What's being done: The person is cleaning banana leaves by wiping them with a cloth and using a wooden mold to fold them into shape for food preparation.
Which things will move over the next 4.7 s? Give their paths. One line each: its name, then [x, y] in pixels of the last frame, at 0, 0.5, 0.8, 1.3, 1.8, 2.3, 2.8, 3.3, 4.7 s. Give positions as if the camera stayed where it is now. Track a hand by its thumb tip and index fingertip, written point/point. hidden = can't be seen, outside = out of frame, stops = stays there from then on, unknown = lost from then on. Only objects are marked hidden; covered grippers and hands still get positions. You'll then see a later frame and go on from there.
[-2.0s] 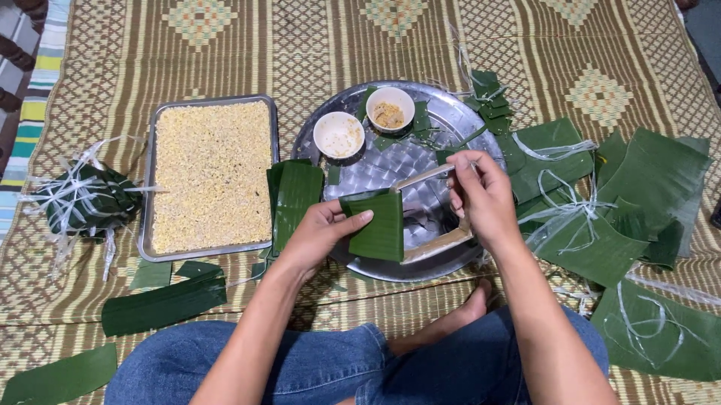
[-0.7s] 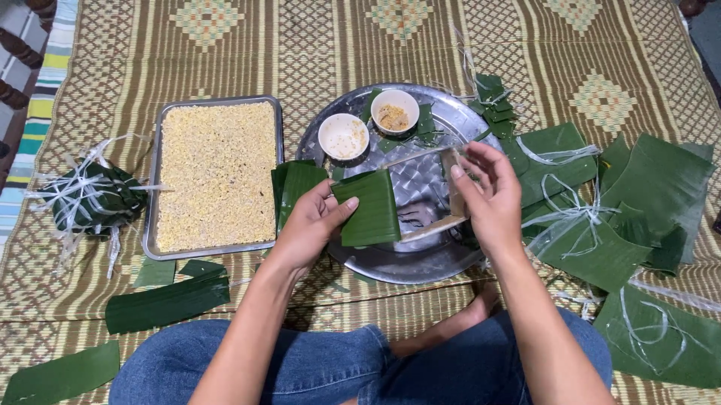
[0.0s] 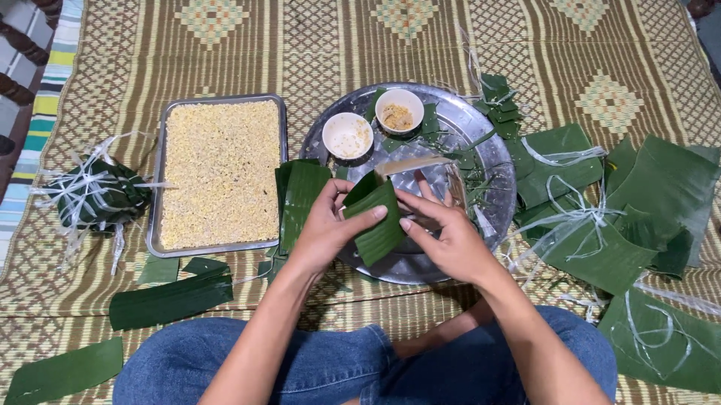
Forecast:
square wooden mold: [419, 197] [419, 196] [422, 191] [412, 189] [398, 178] [404, 183] [353, 156] [365, 166] [430, 208]
banana leaf strip: [374, 219] [371, 211] [374, 214] [365, 204] [345, 201] [348, 202] [300, 181] [308, 190] [371, 230]
small lilac wiping cloth: [417, 212] [417, 212] [417, 212] [417, 212] [417, 212] [417, 212] [416, 215] [414, 223] [403, 223]
left hand: [382, 216]/[362, 192] [378, 213]/[375, 192] [377, 219]/[378, 199] [364, 202]/[368, 195] [341, 193]/[343, 187] [345, 197]/[347, 189] [298, 176]/[299, 169] [308, 184]/[310, 172] [366, 223]/[375, 208]
right hand: [406, 224]/[392, 192] [406, 225]/[422, 168] [407, 221]/[422, 164] [428, 199]/[438, 156] [451, 173]/[454, 149] [448, 175]/[449, 150] [425, 219]/[416, 207] [426, 228]/[425, 223] [369, 234]/[383, 195]

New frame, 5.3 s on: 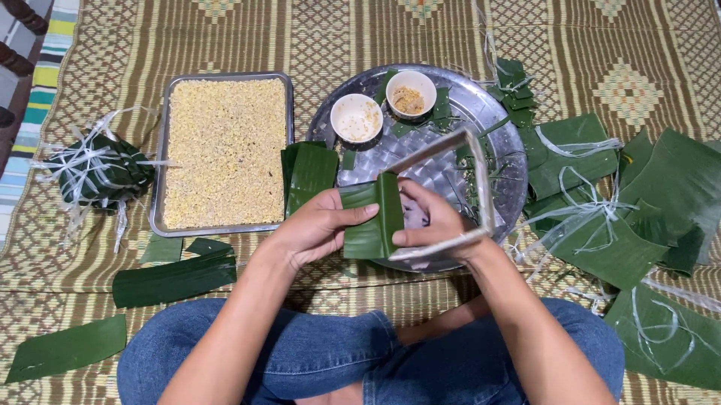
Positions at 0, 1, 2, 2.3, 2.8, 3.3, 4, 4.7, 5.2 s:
square wooden mold: [437, 196] [403, 158] [401, 181] [402, 182] [402, 182] [409, 193] [412, 191] [412, 191] [409, 196]
banana leaf strip: [373, 217] [348, 184] [376, 207] [375, 204] [383, 205] [353, 203] [497, 163] [509, 189] [509, 189]
banana leaf strip: [312, 175] [312, 175] [312, 175] [312, 175] [312, 175] [312, 175] [312, 175] [312, 175] [308, 195]
small lilac wiping cloth: [413, 215] [462, 178] [535, 193] [480, 199] [413, 203] [436, 229] [526, 210] [545, 207] [534, 247]
left hand: [369, 210]/[381, 196] [346, 176]/[350, 169] [368, 197]/[361, 200] [341, 190]/[356, 204] [369, 215]/[357, 215] [330, 208]/[325, 201] [422, 240]/[436, 224] [354, 218]/[357, 195] [295, 214]/[277, 192]
right hand: [381, 246]/[375, 188] [459, 152]/[462, 135] [519, 180]/[527, 159] [449, 205]/[455, 189] [405, 197]/[404, 192] [421, 223]/[421, 200] [507, 169]/[511, 160] [545, 177]/[550, 174] [424, 224]/[420, 220]

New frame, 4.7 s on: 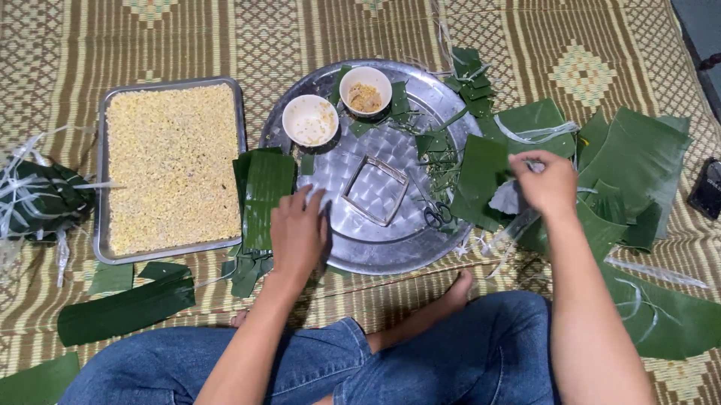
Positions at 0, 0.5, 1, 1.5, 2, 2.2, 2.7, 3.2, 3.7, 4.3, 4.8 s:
square wooden mold: [375, 191] [376, 192] [543, 169] [541, 176] stops
banana leaf strip: [268, 194] [267, 192] [257, 186] [289, 170] [354, 206] [359, 198] [351, 202] [354, 202] [351, 203] [352, 199] [328, 185]
small lilac wiping cloth: [511, 195] [498, 238] [498, 238] [488, 199] [364, 202] [344, 204] [375, 144] [330, 208] [375, 151] [368, 188] [389, 148]
left hand: [323, 216]/[324, 192] [263, 215]/[241, 193] [259, 207]/[233, 194] [268, 188]/[271, 187] [341, 225]/[325, 215] [334, 224]/[323, 217] [334, 224]/[323, 220] [329, 223]/[325, 220] [329, 224]/[326, 219] [333, 224]/[319, 215] [319, 213]/[319, 198]
right hand: [512, 165]/[517, 161] [395, 219]/[391, 214] [519, 196]/[530, 182] [503, 159]/[516, 157] [364, 209]/[359, 198] [344, 228]/[332, 215] [389, 170]/[371, 154] [340, 231]/[328, 215] [381, 177]/[372, 154] [367, 214]/[361, 190] [407, 161]/[392, 144]

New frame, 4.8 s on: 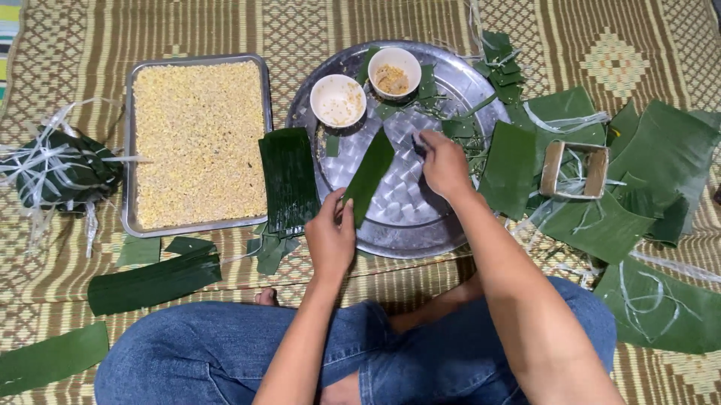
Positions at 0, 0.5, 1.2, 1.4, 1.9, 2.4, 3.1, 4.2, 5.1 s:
banana leaf strip: [367, 177] [378, 187] [376, 188] [384, 180] [378, 194] [385, 182] [381, 184] stops
small lilac wiping cloth: [421, 139] [378, 184] [404, 135] [375, 192] [394, 149] [380, 187] [375, 200] [395, 167] [452, 164]
left hand: [348, 205]/[347, 190] [395, 252]/[378, 223] [397, 257]/[381, 225] [400, 255]/[382, 228] [402, 263]/[387, 223] [397, 266]/[380, 238] [393, 264]/[373, 235] [398, 256]/[383, 225] [372, 179]/[353, 158]
right hand: [433, 153]/[418, 136] [391, 204]/[374, 189] [410, 151]/[400, 132] [373, 212]/[360, 203] [379, 169]/[374, 144] [359, 216]/[357, 191] [363, 231]/[357, 208] [402, 181]/[386, 165] [476, 157]/[456, 130]

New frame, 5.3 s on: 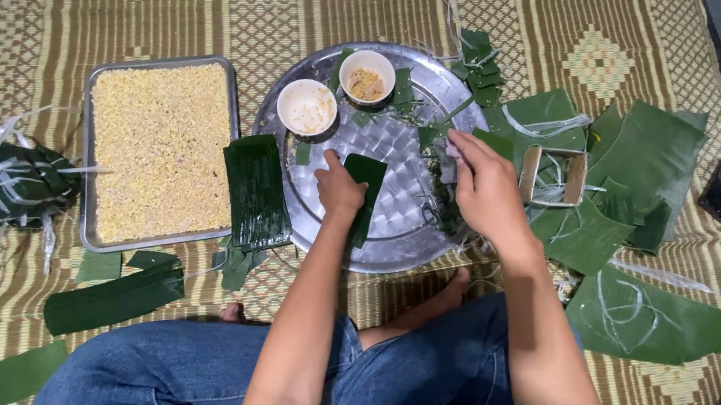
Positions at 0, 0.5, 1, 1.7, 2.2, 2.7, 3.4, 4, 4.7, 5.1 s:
banana leaf strip: [363, 195] [324, 185] [359, 222] [350, 209] [357, 215] [356, 215] [345, 206] [351, 210] [366, 193] [364, 211]
small lilac wiping cloth: [451, 161] [444, 162] [390, 187] [373, 164] [383, 160] [365, 195] [415, 166] [369, 176] [359, 195] [376, 149]
left hand: [364, 186]/[334, 158] [311, 207]/[281, 214] [348, 234]/[352, 245] [342, 233]/[351, 245] [346, 237]/[354, 249] [344, 239]/[351, 251] [372, 258]/[363, 225] [383, 291]/[371, 240] [379, 298]/[370, 243] [377, 272]/[378, 239]
right hand: [464, 165]/[447, 135] [458, 164]/[441, 136] [374, 210]/[360, 198] [370, 186]/[357, 165] [372, 180]/[357, 155] [352, 216]/[346, 192] [429, 184]/[410, 152] [352, 194]/[349, 165] [341, 217]/[347, 188] [362, 169]/[362, 140]

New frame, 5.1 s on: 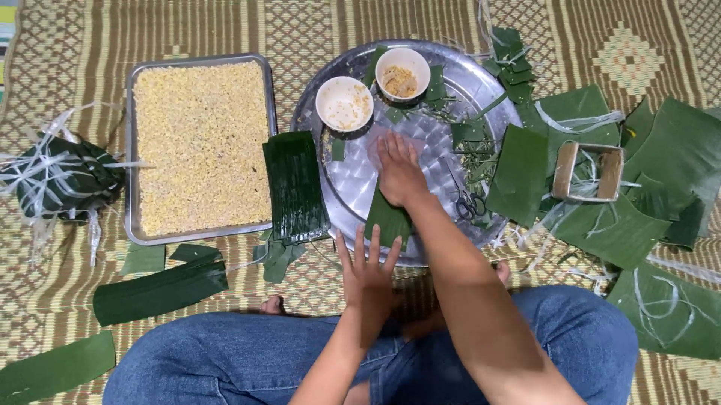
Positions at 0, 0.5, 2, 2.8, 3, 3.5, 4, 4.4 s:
banana leaf strip: [389, 209] [391, 190] [392, 242] [392, 242] [392, 242] [392, 242] [387, 204] [389, 199]
small lilac wiping cloth: [395, 149] [385, 197] [432, 193] [382, 192] [379, 190] [408, 178] [411, 166] [392, 183]
left hand: [397, 271]/[399, 238] [394, 287]/[385, 232] [411, 200]/[419, 201] [356, 185]/[366, 179] [359, 176]/[351, 168] [365, 188]/[362, 174] [397, 261]/[385, 229] [407, 286]/[387, 240]
right hand: [382, 168]/[381, 139] [375, 222]/[372, 198] [437, 165]/[433, 147] [408, 182]/[414, 141] [405, 191]/[407, 156] [425, 189]/[424, 173] [414, 179]/[401, 157] [361, 220]/[374, 180]

